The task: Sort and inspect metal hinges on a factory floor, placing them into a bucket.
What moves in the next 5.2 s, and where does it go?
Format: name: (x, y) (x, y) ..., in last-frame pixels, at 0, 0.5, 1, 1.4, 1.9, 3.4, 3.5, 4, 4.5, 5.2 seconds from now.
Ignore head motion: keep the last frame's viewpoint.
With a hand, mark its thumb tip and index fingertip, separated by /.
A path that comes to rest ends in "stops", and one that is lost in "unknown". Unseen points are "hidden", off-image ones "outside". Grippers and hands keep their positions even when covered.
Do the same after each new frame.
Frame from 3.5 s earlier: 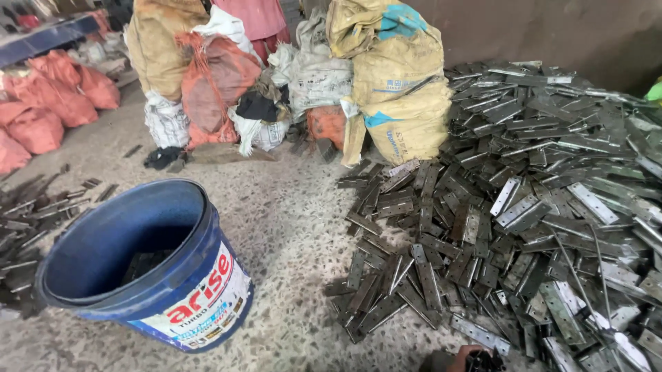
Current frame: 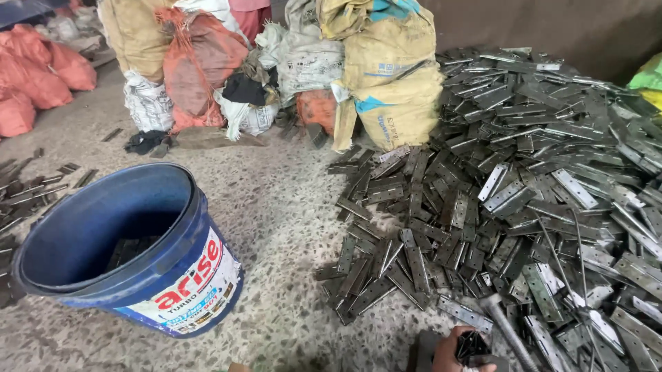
large steel bolt used as a hammer: hidden (491, 346) (561, 323) outside hidden (578, 327) outside (550, 318) (511, 336) (553, 307)
thick bunch of steel hinges: (474, 348) (475, 348) (462, 326) (459, 332) (459, 342) (483, 352) (482, 357) (483, 356) (483, 355) (482, 351)
left hand: (492, 357)/(478, 331) (492, 364)/(479, 336) (489, 352)/(471, 322) (480, 347)/(462, 319) (458, 328)/(451, 315) (505, 371)/(485, 336) (504, 370)/(484, 336) stops

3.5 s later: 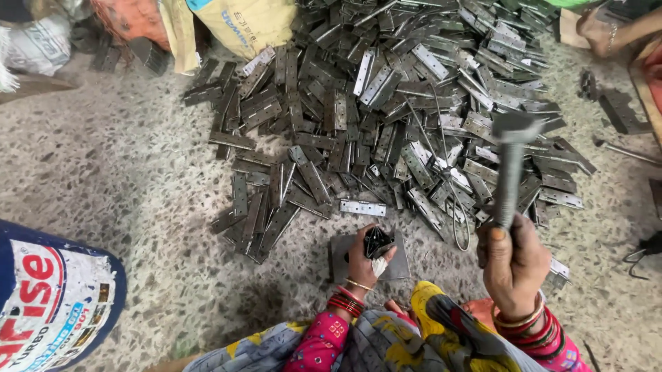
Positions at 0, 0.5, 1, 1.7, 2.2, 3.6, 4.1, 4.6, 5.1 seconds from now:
large steel bolt used as a hammer: (509, 176) (424, 195) (396, 219) (425, 185) (401, 216) (491, 213) (547, 204) (456, 190) (408, 219)
right hand: (482, 227)/(478, 217) (442, 251)/(439, 248) (422, 249)/(425, 256) (449, 236)/(447, 246) (430, 253)/(434, 262) (458, 249)/(447, 245) (484, 243)/(466, 239) (464, 241)/(454, 250) (425, 260)/(427, 267)

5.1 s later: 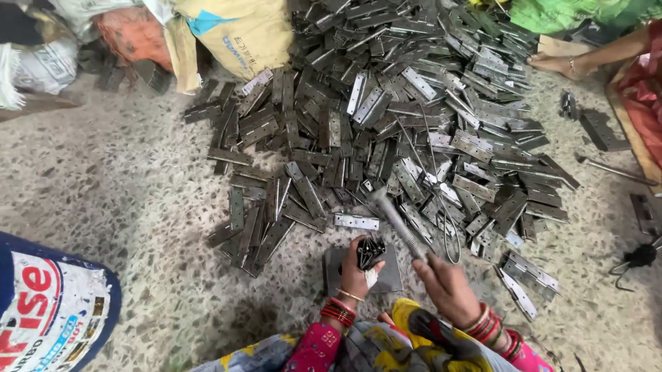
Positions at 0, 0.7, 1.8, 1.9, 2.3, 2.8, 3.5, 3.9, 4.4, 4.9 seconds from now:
large steel bolt used as a hammer: (400, 226) (454, 193) (403, 222) (426, 205) (390, 242) (390, 237) (400, 243) (391, 234) (411, 237) (411, 253)
right hand: (418, 267)/(420, 273) (446, 244)/(439, 250) (413, 258)/(426, 263) (426, 249)/(432, 254) (399, 271)/(413, 272) (400, 262)/(413, 266) (414, 271)/(427, 272) (402, 263)/(414, 259) (408, 265)/(414, 263) (412, 284)/(418, 283)

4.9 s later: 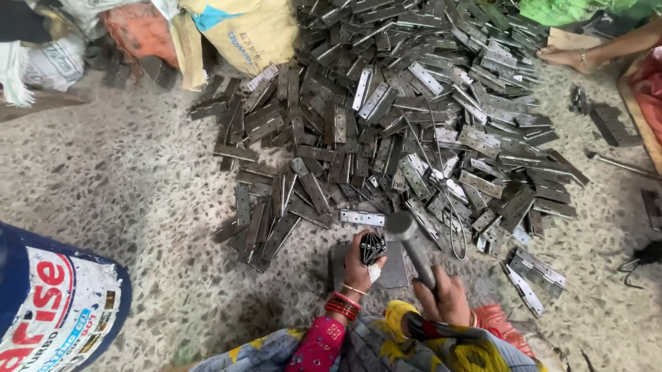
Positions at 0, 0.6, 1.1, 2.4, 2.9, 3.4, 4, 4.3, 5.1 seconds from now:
large steel bolt used as a hammer: (416, 254) (383, 250) (387, 246) (404, 254) stops
thick bunch of steel hinges: (372, 247) (372, 255) (369, 248) (343, 249) outside hidden hidden hidden hidden
small bunch of steel hinges: hidden hidden hidden hidden hidden hidden hidden (342, 211) (368, 255)
left hand: (385, 257)/(370, 232) (384, 257)/(370, 235) (383, 258)/(369, 234) (339, 237)/(334, 233) outside (185, 253)/(185, 246) (272, 237)/(268, 232) (288, 235)/(284, 230) (299, 233)/(294, 228)
right hand: (417, 286)/(423, 284) (400, 282)/(415, 283) (401, 279)/(415, 282) (423, 288)/(428, 276) unknown

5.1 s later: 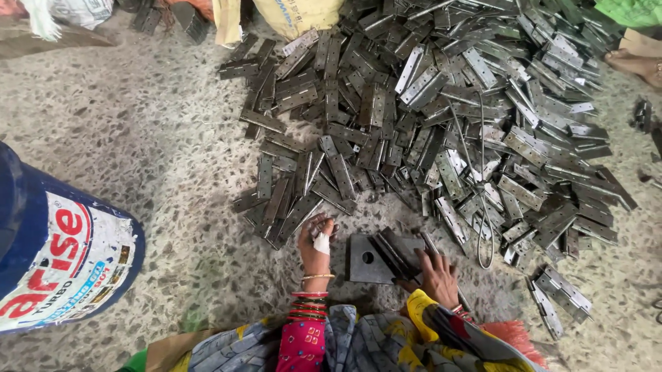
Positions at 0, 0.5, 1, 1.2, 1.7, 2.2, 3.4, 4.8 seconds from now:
small bunch of steel hinges: (398, 257) (393, 254) (397, 238) (368, 246) (357, 254) (356, 243) (349, 245) (326, 246)
left hand: (330, 224)/(324, 217) (344, 228)/(340, 221) (351, 230)/(350, 225) (342, 224)/(365, 225) (359, 236)/(359, 238) (347, 236)/(356, 222) (343, 229)/(353, 224) (331, 233)/(320, 232)
right hand: (399, 283)/(419, 251) (403, 259)/(413, 247) (404, 237)/(408, 235) (411, 226)/(414, 224) (446, 232)/(467, 219) (452, 228)/(459, 219) (385, 216)/(387, 216) (345, 201)/(352, 193)

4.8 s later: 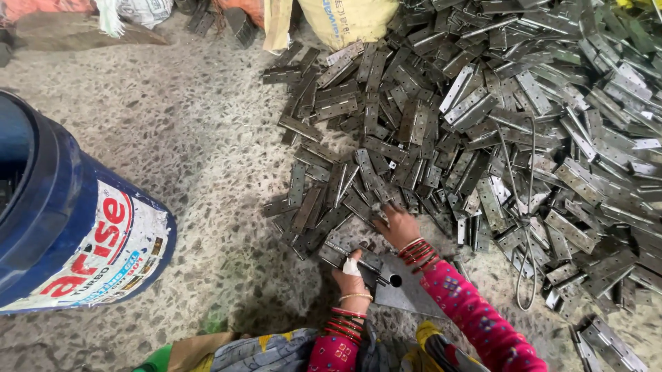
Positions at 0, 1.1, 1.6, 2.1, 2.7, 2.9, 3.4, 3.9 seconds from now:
large steel bolt used as a hammer: (462, 275) (462, 275) (466, 281) (469, 286) (482, 275) (604, 265) (486, 270) (450, 273)
small bunch of steel hinges: (352, 262) (358, 266) (371, 266) (400, 268) (434, 275) (431, 274) (436, 285) (437, 284)
left hand: (358, 250)/(347, 248) (362, 254)/(350, 246) (370, 250)/(371, 249) (411, 264)/(406, 253) (445, 279)/(441, 267) (444, 275)/(440, 265) (439, 278)/(446, 274) (448, 287)/(445, 275)
right hand: (375, 220)/(384, 212) (413, 294)/(414, 269) (419, 255)/(422, 251) (471, 307)/(484, 301) (497, 310)/(496, 307) (580, 321)/(571, 300) (506, 325)/(498, 310) (471, 312)/(466, 308)

